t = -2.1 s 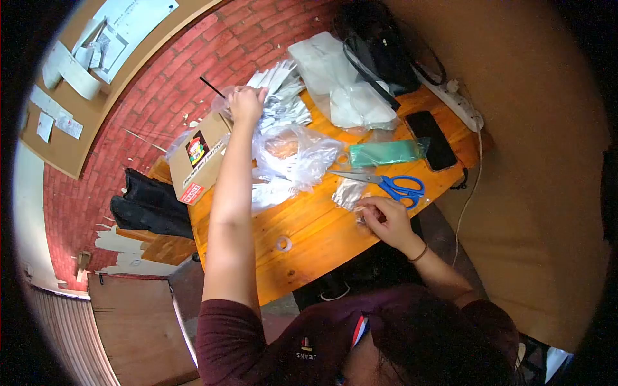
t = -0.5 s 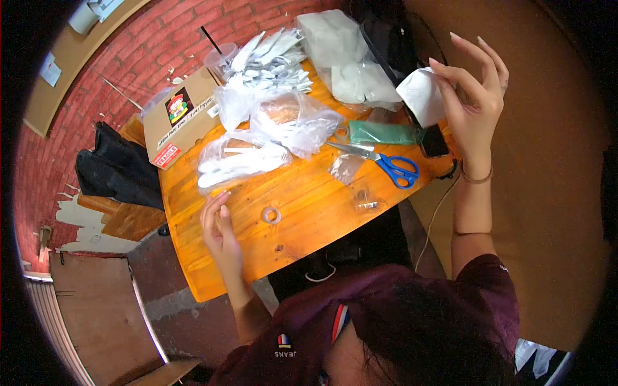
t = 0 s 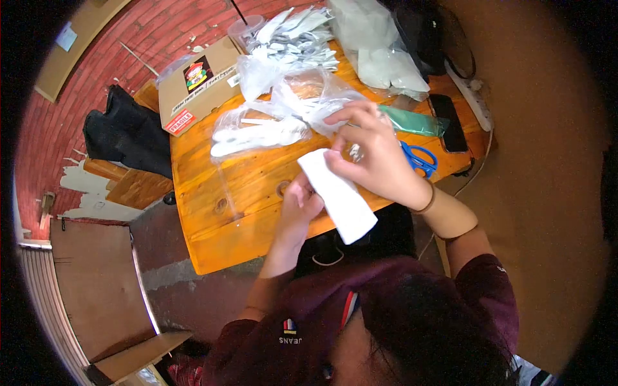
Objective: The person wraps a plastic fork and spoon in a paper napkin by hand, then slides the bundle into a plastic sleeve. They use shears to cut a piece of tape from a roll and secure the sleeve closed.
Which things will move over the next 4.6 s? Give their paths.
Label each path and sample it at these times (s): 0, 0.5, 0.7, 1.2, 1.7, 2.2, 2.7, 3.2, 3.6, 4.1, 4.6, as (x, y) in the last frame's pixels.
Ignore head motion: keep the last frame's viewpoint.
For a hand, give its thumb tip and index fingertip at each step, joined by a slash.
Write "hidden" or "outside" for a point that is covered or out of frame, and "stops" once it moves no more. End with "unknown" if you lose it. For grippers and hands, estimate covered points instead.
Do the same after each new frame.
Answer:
white paper napkin: (337, 196) (288, 197) (278, 203) (275, 188) (290, 180) (273, 192) (274, 195) (273, 197) (281, 184) (308, 166) (315, 168)
white plastic spoon: hidden hidden hidden (245, 105) (299, 171) (287, 189) (287, 192) (286, 195) (297, 179) (320, 154) hidden
white plastic fork: hidden hidden hidden hidden hidden hidden hidden hidden (332, 32) (318, 158) (323, 157)
left hand: (323, 196)/(321, 163) (291, 196)/(289, 190) (279, 199)/(277, 194) (270, 180)/(274, 175) (285, 172)/(291, 164) (282, 187)/(277, 175) (281, 190)/(277, 179) (280, 192)/(277, 182) (288, 174)/(284, 161) (317, 158)/(314, 143) (317, 161)/(314, 144)
right hand: (337, 155)/(347, 151) (248, 120)/(249, 121) (243, 121)/(244, 121) (290, 151)/(286, 146) (338, 213)/(335, 211) (299, 94)/(298, 90) (298, 106)/(289, 98) (299, 94)/(286, 86) (362, 69)/(367, 66) (360, 185)/(364, 174) (359, 187)/(361, 177)

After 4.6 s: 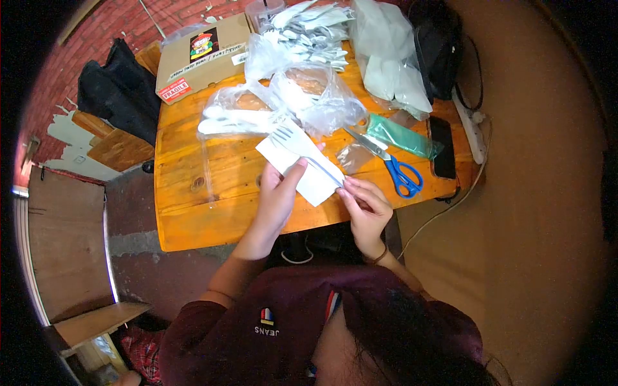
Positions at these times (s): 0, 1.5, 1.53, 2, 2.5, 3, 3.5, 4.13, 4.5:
white paper napkin: (300, 166) (304, 167) (304, 167) (316, 180) (317, 190) (345, 175) (428, 158) (410, 154) (355, 190)
white plastic fork: (311, 156) (304, 170) (304, 170) (315, 180) (316, 190) (382, 172) (427, 161) (410, 157) (354, 192)
clear plastic sleeve: hidden hidden hidden hidden hidden hidden (350, 157) (341, 156) (333, 164)
left hand: (304, 159)/(304, 141) (292, 161)/(292, 148) (290, 160)/(290, 148) (311, 173)/(310, 166) (314, 178)/(315, 173) (346, 165)/(350, 154) (346, 167)/(350, 161) (329, 142)/(330, 132) (337, 141)/(332, 134)
right hand: (341, 193)/(346, 184) (334, 193)/(338, 183) (335, 191)/(339, 183) (331, 195)/(329, 168) (331, 202)/(323, 188) (354, 192)/(352, 189) (427, 167)/(420, 163) (412, 163)/(403, 156) (362, 206)/(363, 202)

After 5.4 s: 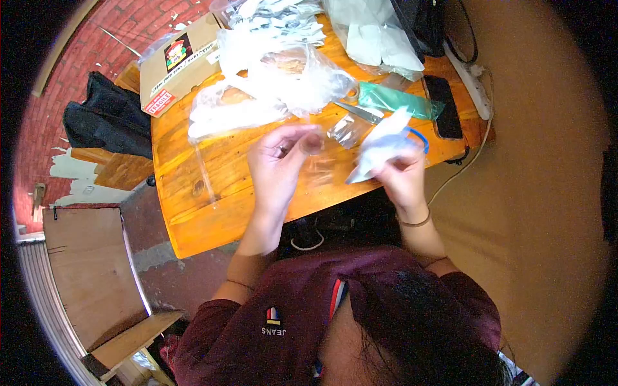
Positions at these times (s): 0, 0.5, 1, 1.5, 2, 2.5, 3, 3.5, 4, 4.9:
white paper napkin: (383, 145) (432, 106) (428, 105) (425, 107) (363, 112) (342, 120) (339, 116) (338, 119) (343, 127) (326, 168)
white plastic fork: (381, 148) (433, 111) (429, 111) (425, 114) (365, 117) (343, 123) (343, 119) (340, 122) hidden hidden
clear plastic sleeve: (319, 162) (323, 171) (330, 178) (328, 183) (319, 198) (315, 201) (317, 202) (321, 199) (330, 190) (328, 175)
left hand: (317, 138)/(315, 130) (333, 159)/(322, 144) (333, 168)/(324, 135) (335, 173)/(323, 138) (342, 175)/(335, 166) (334, 166)/(327, 149) (337, 170)/(325, 134) (328, 161)/(309, 121) (333, 166)/(318, 129) (323, 151)/(300, 118)
right hand: (366, 168)/(368, 160) (416, 124)/(426, 105) (404, 125)/(420, 110) (394, 137)/(409, 119) (358, 139)/(361, 123) (336, 146)/(346, 141) (336, 140)/(346, 133) (335, 146)/(345, 139) (354, 108)/(360, 68) (331, 144)/(318, 128)

